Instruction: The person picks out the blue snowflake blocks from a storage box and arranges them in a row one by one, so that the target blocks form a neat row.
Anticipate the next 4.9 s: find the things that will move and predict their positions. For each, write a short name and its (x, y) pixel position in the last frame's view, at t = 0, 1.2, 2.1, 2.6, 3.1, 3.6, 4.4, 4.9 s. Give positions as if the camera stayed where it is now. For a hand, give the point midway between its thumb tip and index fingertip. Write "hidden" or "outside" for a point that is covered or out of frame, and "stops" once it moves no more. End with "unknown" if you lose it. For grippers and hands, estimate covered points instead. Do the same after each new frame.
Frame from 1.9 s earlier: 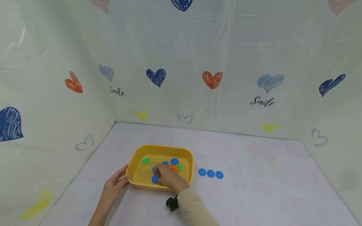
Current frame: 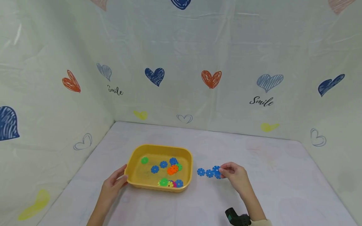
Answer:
blue snowflake block: (217, 169) (227, 176) stops
right hand: (219, 171) (231, 179) (231, 179) (231, 179) (231, 177) (218, 167) (177, 167) (158, 170)

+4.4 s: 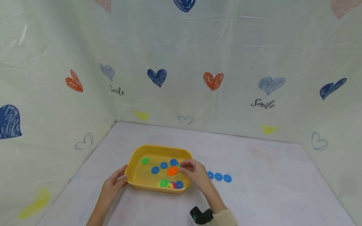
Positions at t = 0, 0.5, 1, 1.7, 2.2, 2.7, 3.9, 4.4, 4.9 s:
blue snowflake block: (155, 170) (155, 170) (155, 170) (155, 170) (155, 170) (157, 172) (186, 169) (212, 171) (229, 174)
right hand: (178, 168) (159, 170) (153, 171) (152, 172) (153, 173) (155, 173) (186, 170) (213, 172) (230, 176)

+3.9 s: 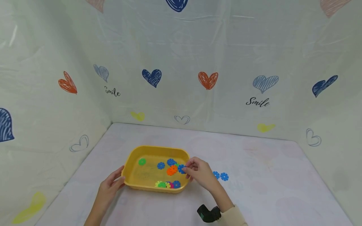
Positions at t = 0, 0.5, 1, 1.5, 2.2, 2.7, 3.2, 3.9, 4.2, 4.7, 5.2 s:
blue snowflake block: (182, 169) (208, 170) (225, 173) (234, 177) stops
right hand: (183, 170) (209, 171) (226, 174) (237, 177) (236, 179) (235, 179) (236, 180) (237, 177) (225, 173) (193, 173) (171, 173)

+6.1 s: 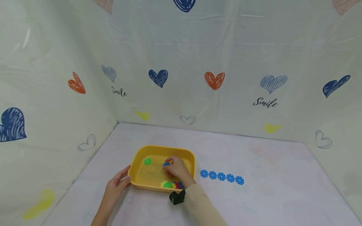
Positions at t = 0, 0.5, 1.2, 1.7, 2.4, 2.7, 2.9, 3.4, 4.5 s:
blue snowflake block: (166, 164) (166, 166) (166, 167) (167, 168) (164, 170) (169, 169) (177, 169) (207, 169) (250, 180)
right hand: (161, 167) (164, 167) (164, 169) (165, 170) (164, 171) (169, 170) (177, 171) (209, 171) (254, 185)

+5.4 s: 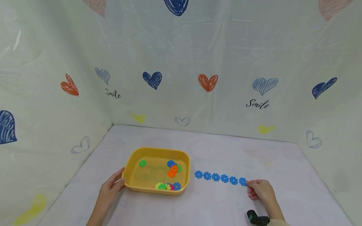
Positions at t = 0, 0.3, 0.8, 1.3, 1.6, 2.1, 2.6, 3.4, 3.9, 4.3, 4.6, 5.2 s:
right hand: (248, 188) (248, 189) (249, 190) (248, 190) (249, 190) (245, 180) (211, 169) (170, 176) (167, 186) (167, 187) (165, 187) (162, 185)

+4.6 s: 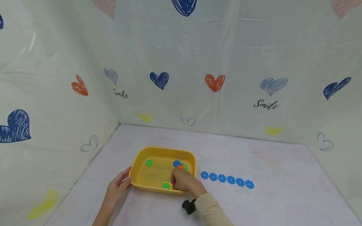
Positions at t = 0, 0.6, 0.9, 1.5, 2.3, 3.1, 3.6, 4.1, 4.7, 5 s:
blue snowflake block: (174, 182) (171, 180) (170, 180) (168, 178) (198, 171) (243, 177) (263, 184) (261, 186) stops
right hand: (171, 187) (168, 184) (168, 182) (167, 178) (200, 173) (247, 180) (267, 189) (267, 190) (266, 192) (266, 193)

